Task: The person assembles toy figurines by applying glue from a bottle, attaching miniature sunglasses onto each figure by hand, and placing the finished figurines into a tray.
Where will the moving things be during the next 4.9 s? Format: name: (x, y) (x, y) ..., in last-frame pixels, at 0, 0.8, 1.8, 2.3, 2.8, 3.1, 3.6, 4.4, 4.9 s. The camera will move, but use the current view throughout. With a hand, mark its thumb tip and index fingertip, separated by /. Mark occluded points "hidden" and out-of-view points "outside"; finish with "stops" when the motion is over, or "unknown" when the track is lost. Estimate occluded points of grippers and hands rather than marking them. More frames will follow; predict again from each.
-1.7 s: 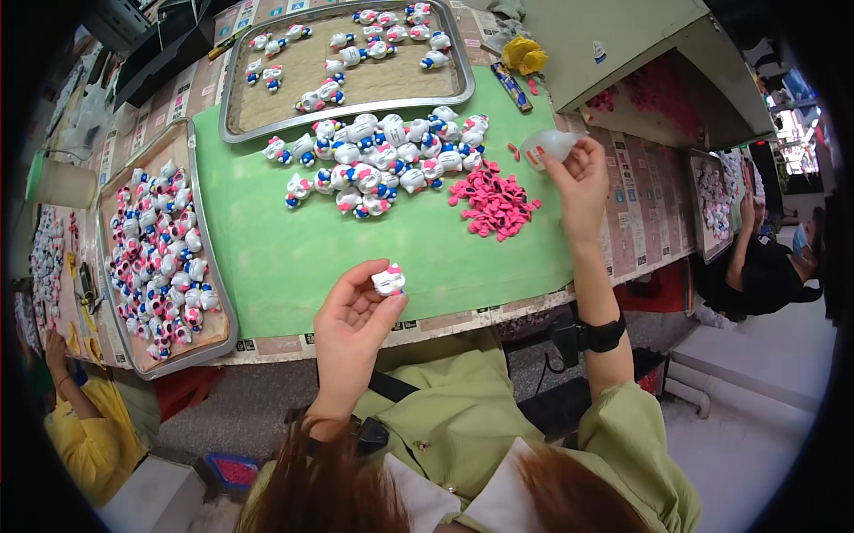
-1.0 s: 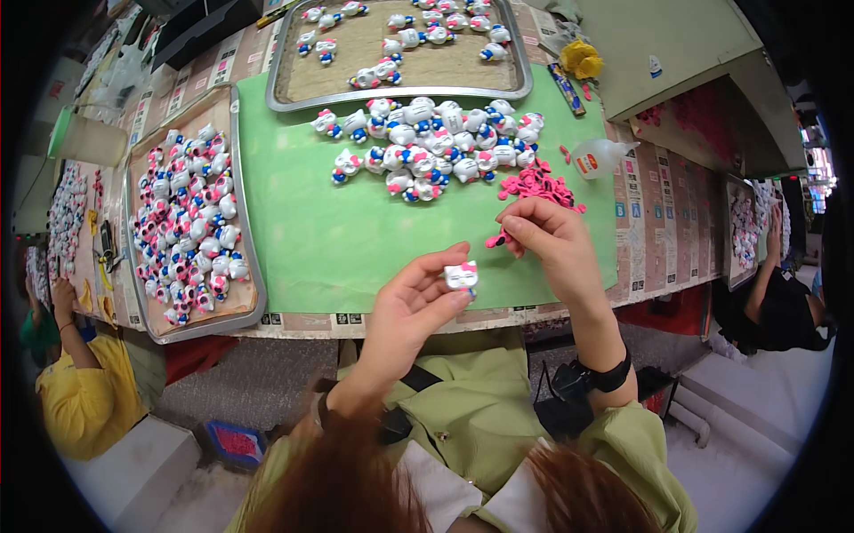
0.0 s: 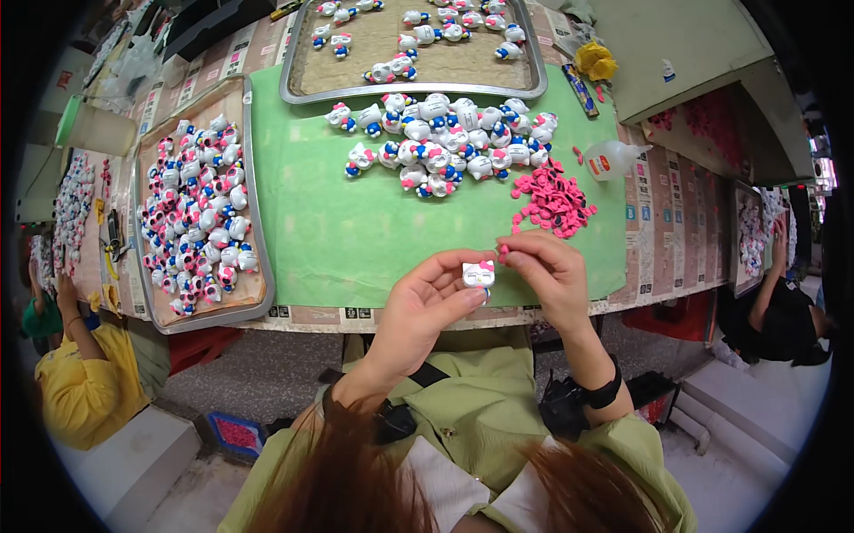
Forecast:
translucent glue bottle: (611, 160) (611, 160) (611, 160) (611, 160) (611, 160) (614, 163) (614, 235) (568, 307) (578, 306)
white cat figurine: (479, 276) (479, 278) (490, 295) (471, 280) (320, 238) (242, 216) stops
white cat figurine: (360, 160) (360, 160) (360, 160) (360, 160) (360, 160) (383, 186) (432, 244) (465, 264) (463, 262)
miniature pink sunglasses: (504, 249) (480, 277) (497, 295) (471, 279) hidden hidden hidden hidden hidden
left hand: (480, 292)/(482, 254) (477, 296)/(480, 259) (479, 312)/(483, 282) (468, 287)/(476, 255) (267, 194)/(246, 168) (368, 177)/(362, 148) (444, 262)/(439, 221) (471, 284)/(466, 244) (468, 286)/(463, 244)
right hand: (511, 261)/(505, 242) (497, 300)/(482, 281) (492, 312)/(494, 274) (482, 303)/(486, 265) (638, 221)/(677, 203) (618, 171)/(640, 143) (616, 245)/(615, 203) (537, 333)/(584, 288) (547, 327)/(590, 285)

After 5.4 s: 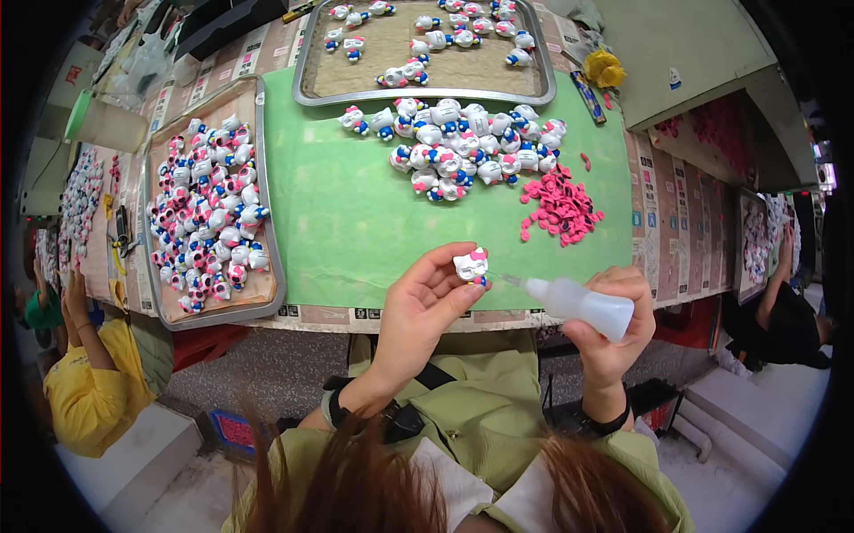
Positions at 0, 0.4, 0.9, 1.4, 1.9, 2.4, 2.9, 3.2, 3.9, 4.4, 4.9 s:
translucent glue bottle: (584, 305) (646, 167) (628, 170) stops
white cat figurine: (472, 266) (461, 260) (464, 260) (476, 268) (463, 271) (475, 280) (478, 286) (499, 307) (500, 300) (489, 305) (238, 225)
miniature pink sunglasses: hidden hidden (596, 216) (558, 243) (529, 253) (515, 264) (481, 291) (506, 311) (508, 304) (498, 306) hidden
left hand: (474, 290)/(472, 247) (463, 282)/(456, 240) (464, 280)/(458, 242) (474, 287)/(470, 248) (463, 288)/(460, 252) (476, 296)/(474, 260) (479, 303)/(481, 270) (488, 321)/(492, 289) (490, 316)/(495, 283) (478, 317)/(480, 289) (252, 233)/(239, 221)
right hand: (558, 324)/(599, 290) (637, 177)/(657, 171) (605, 226)/(611, 215) (566, 255)/(564, 236) (537, 272)/(537, 257) (531, 277)/(529, 262) (509, 314)/(496, 291) (505, 319)/(503, 288) (504, 318)/(509, 284) (496, 319)/(499, 286) (575, 269)/(590, 232)

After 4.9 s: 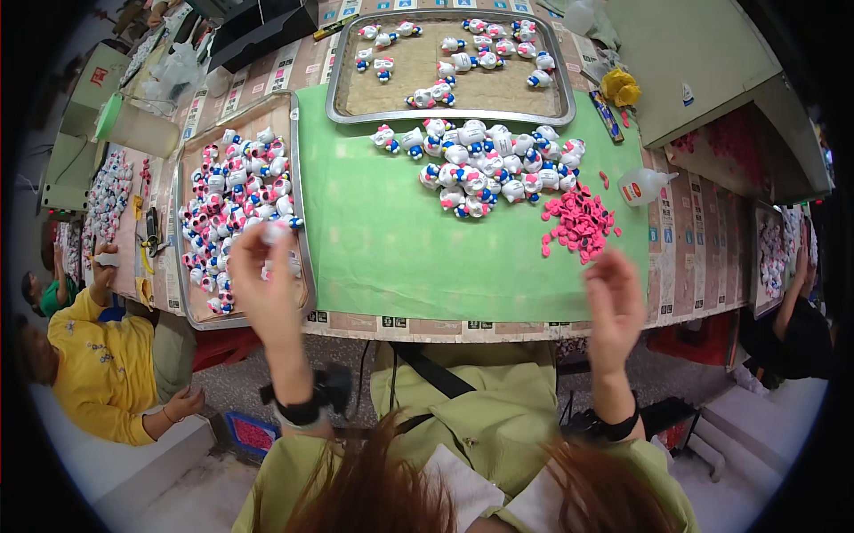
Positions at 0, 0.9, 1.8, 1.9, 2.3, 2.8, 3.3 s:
translucent glue bottle: (643, 187) (663, 231) (603, 300) (608, 308) (602, 316) (605, 317) (609, 312)
white cat figurine: hidden (438, 203) (496, 277) (501, 278) stops
left hand: (288, 241)/(275, 230) (440, 217)/(437, 194) (499, 293)/(494, 253) (502, 296)/(497, 255) (505, 300)/(501, 260) stops
right hand: (591, 283)/(606, 247) (656, 230)/(667, 198) (593, 321)/(618, 282) (591, 331)/(626, 291) (577, 348)/(621, 301) (581, 345)/(623, 301) (585, 340)/(628, 299)

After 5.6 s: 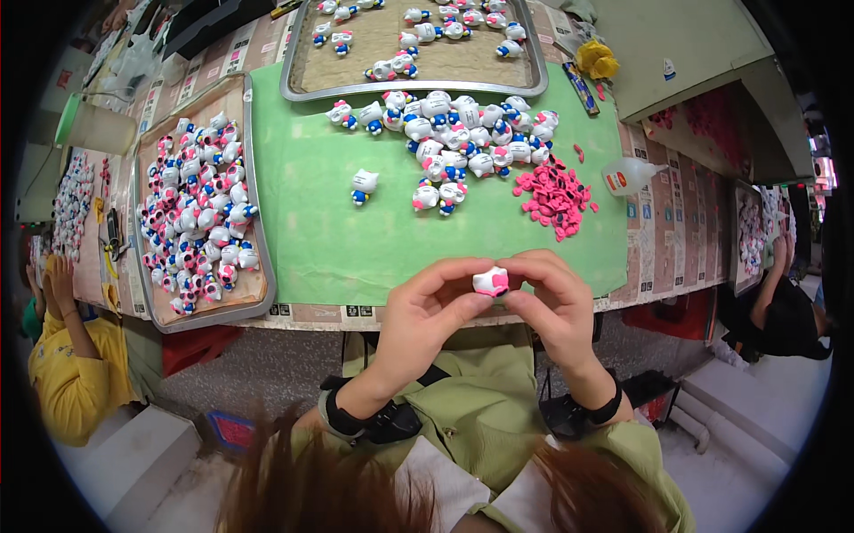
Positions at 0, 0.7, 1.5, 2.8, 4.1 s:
translucent glue bottle: (630, 176) (630, 176) (630, 176) (570, 308) (626, 265)
white cat figurine: (491, 281) (502, 300) (267, 219) hidden hidden
white cat figurine: (363, 185) (363, 185) (363, 185) (465, 258) (465, 257)
miniature pink sunglasses: (498, 284) (509, 302) hidden hidden hidden
left hand: (483, 298)/(488, 260) (493, 310)/(498, 286) (285, 217)/(262, 205) (469, 281)/(462, 237) (470, 281)/(465, 239)
right hand: (507, 297)/(504, 267) (509, 307)/(511, 284) (560, 277)/(592, 238) (538, 333)/(584, 287) (628, 285)/(637, 250)

